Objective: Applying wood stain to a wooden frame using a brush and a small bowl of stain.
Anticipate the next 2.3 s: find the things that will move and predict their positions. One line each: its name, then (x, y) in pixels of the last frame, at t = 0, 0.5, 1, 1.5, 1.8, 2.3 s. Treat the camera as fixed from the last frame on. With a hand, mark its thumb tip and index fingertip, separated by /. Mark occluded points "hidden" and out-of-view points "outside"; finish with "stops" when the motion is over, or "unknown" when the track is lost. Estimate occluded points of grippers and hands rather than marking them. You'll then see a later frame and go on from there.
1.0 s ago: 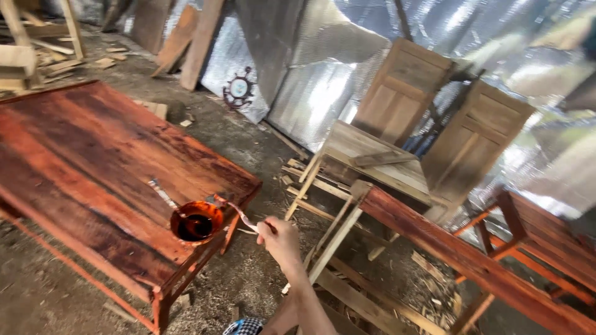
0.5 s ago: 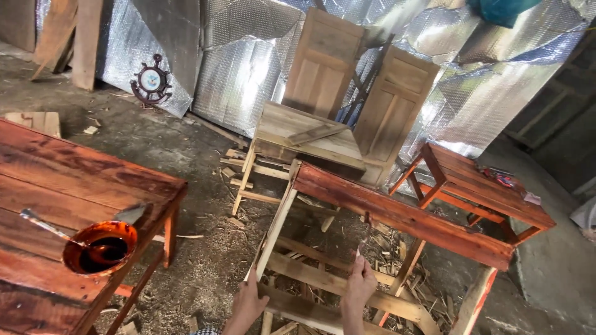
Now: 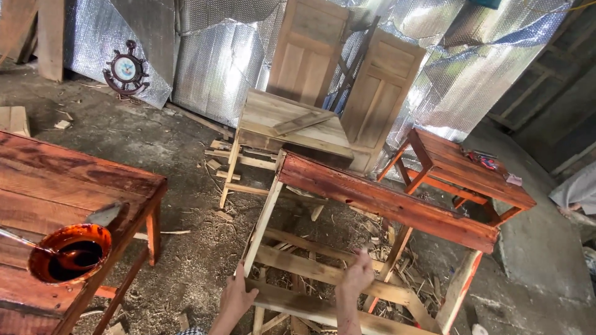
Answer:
small paintbrush: (364, 243) (350, 233) (327, 212) (321, 211) (346, 232) (364, 238)
left hand: (256, 293)/(240, 262) (256, 295)/(239, 262) (263, 293)/(239, 265) (265, 286)/(244, 263) stops
right hand: (362, 255)/(353, 253) (336, 247)/(330, 246) (324, 229)/(320, 230) (318, 231)/(315, 229) (342, 241)/(335, 241) (349, 250)/(342, 252)

